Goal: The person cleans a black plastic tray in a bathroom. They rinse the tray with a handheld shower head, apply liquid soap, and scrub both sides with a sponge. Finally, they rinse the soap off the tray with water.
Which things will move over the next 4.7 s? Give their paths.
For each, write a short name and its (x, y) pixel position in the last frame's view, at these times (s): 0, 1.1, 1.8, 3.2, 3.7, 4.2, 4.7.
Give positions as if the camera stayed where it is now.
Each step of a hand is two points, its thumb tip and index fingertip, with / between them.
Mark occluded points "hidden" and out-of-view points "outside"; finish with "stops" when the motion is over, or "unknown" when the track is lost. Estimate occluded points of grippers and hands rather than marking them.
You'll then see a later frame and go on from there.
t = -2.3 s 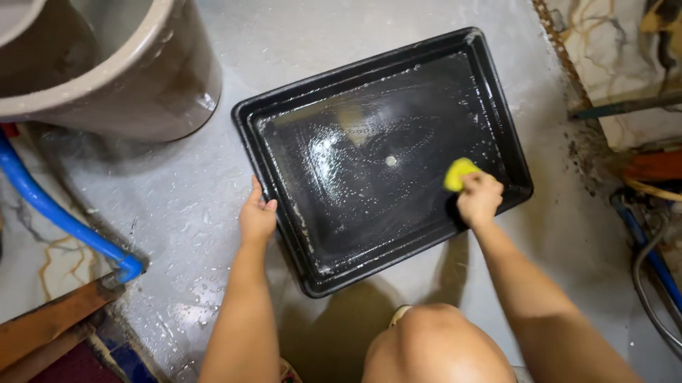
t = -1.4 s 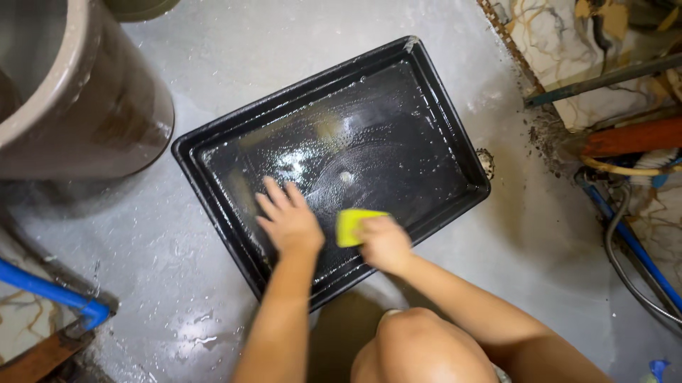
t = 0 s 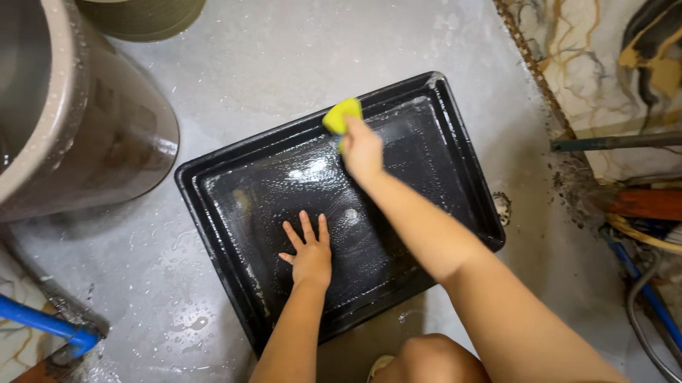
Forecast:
black plastic tray: (344, 213) (336, 208) (330, 194) (341, 212) (350, 220) stops
yellow and blue sponge: (343, 117) (433, 90) (406, 247) (311, 244) (245, 163) (223, 228) (212, 185)
left hand: (310, 255)/(321, 216) (301, 257)/(313, 212) (301, 247)/(309, 202) (231, 273)/(222, 253) (236, 278)/(225, 252) stops
right hand: (357, 119)/(354, 114) (428, 114)/(426, 104) (411, 259)/(409, 250) (323, 259)/(314, 252) (254, 183)/(246, 170) (237, 242)/(223, 222) (217, 198)/(214, 187)

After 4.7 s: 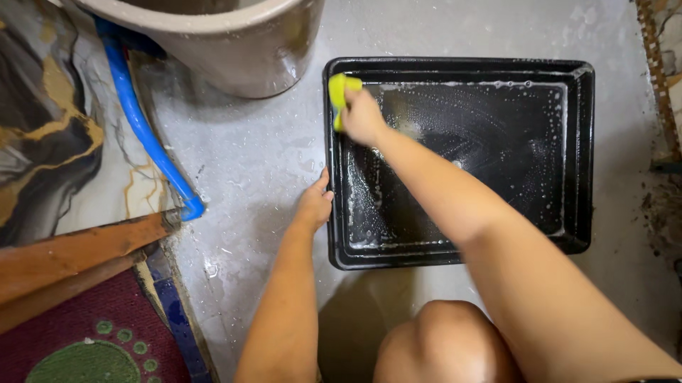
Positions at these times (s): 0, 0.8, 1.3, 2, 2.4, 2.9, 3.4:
black plastic tray: (458, 163) (454, 161) (443, 150) (450, 155) (455, 151) (454, 155) (458, 157)
yellow and blue sponge: (343, 98) (414, 240) (437, 147) (522, 102) (467, 85) (359, 104) (360, 139)
left hand: (332, 194)/(328, 168) (332, 189)/(325, 163) (330, 190)/(321, 166) (328, 188)/(323, 156) stops
right hand: (344, 111)/(343, 101) (431, 259)/(414, 248) (434, 170)/(428, 167) (501, 112)/(516, 107) (439, 94)/(451, 92) (363, 131)/(351, 108) (361, 164)/(354, 149)

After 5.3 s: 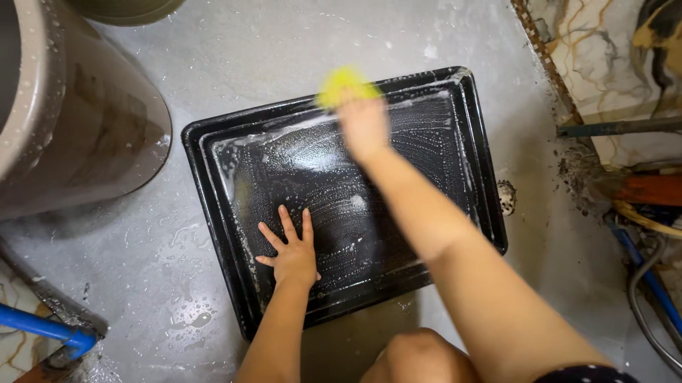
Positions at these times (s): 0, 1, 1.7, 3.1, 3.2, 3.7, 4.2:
black plastic tray: (350, 201) (346, 198) (343, 188) (360, 197) (360, 201) (346, 203) (356, 213)
yellow and blue sponge: (347, 90) (488, 177) (494, 227) (282, 305) (346, 275) (359, 108) (266, 268)
left hand: (316, 278)/(306, 210) (317, 276)/(308, 204) (324, 271)/(306, 199) (239, 245)/(234, 245) (237, 250)/(230, 239) (228, 259)/(217, 232) (234, 262)/(224, 236)
right hand: (353, 107)/(343, 91) (475, 186)/(471, 164) (480, 234)/(477, 224) (316, 317)/(289, 313) (363, 294)/(345, 288) (348, 124)/(361, 110) (273, 289)/(255, 272)

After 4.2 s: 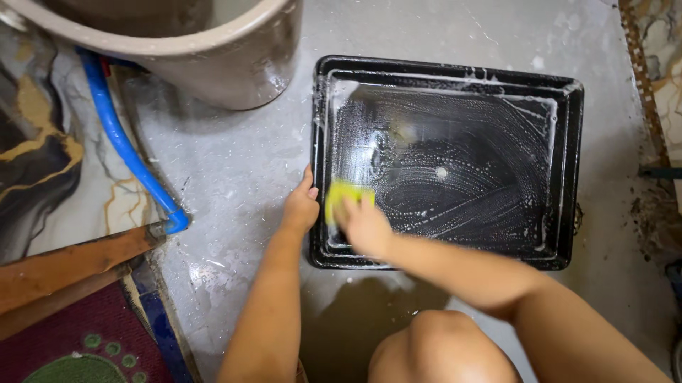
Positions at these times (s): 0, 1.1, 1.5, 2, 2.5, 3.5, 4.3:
black plastic tray: (444, 168) (439, 170) (433, 165) (426, 158) (422, 154) (445, 165) (443, 166)
yellow and blue sponge: (347, 201) (384, 56) (551, 84) (324, 117) (393, 220) (550, 96) (481, 85)
left hand: (313, 191)/(308, 164) (301, 191)/(285, 176) (292, 187)/(289, 177) (285, 186)/(288, 175) (293, 185)/(289, 174) (326, 185)/(312, 164) (322, 187)/(307, 166)
right hand: (350, 222)/(336, 202) (379, 80)/(379, 51) (527, 87)/(559, 83) (319, 149)/(313, 121) (411, 241)/(397, 235) (535, 108)/(551, 93) (474, 93)/(473, 85)

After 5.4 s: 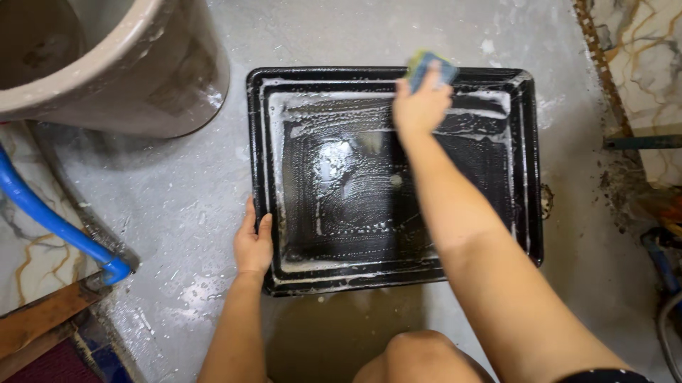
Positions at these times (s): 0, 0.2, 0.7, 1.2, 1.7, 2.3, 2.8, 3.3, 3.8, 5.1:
black plastic tray: (395, 181) (392, 182) (387, 181) (398, 191) (398, 194) (367, 163) (381, 163) (393, 170) (462, 213) (387, 209)
yellow and blue sponge: (429, 72) (330, 80) (271, 114) (277, 250) (299, 271) (442, 130) (491, 94) (375, 256) (428, 332) (505, 154)
left hand: (267, 216)/(251, 195) (263, 219)/(249, 199) (248, 221)/(243, 203) (257, 218)/(254, 199) (261, 216)/(257, 199) (245, 201)/(236, 184) (255, 197)/(246, 183) (261, 198)/(254, 190) (300, 201)/(293, 181) (260, 229)/(262, 234)
right hand: (400, 84)/(438, 63) (310, 107)/(328, 71) (270, 145)/(266, 114) (297, 274)/(279, 248) (328, 291)/(298, 281) (422, 149)/(439, 126) (467, 111)/(479, 88) (380, 278)/(367, 239) (448, 351)/(400, 289) (472, 170)/(498, 150)

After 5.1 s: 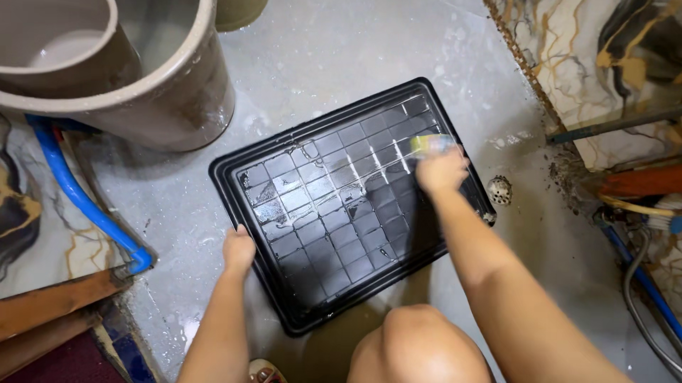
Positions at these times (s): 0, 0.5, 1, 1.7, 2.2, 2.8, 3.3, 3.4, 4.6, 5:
black plastic tray: (352, 204) (349, 202) (355, 200) (326, 187) (340, 196) (344, 189) (342, 198) (336, 197) (316, 182) (320, 185)
yellow and blue sponge: (433, 148) (317, 150) (274, 160) (405, 88) (385, 194) (325, 245) (325, 245) (325, 245) (373, 139) (322, 115)
left hand: (241, 226)/(243, 232) (235, 231)/(231, 233) (242, 228)/(239, 238) (220, 224)/(220, 237) (225, 225)/(227, 236) (215, 225)/(218, 230) (210, 238)/(214, 245) (206, 238)/(208, 248) (198, 222)/(199, 233) (201, 221)/(200, 236)
right hand: (412, 163)/(430, 146) (319, 165)/(325, 151) (280, 177)/(280, 170) (406, 97)/(414, 89) (380, 210)/(391, 206) outside outside outside (356, 144)/(372, 131) (326, 130)/(322, 118)

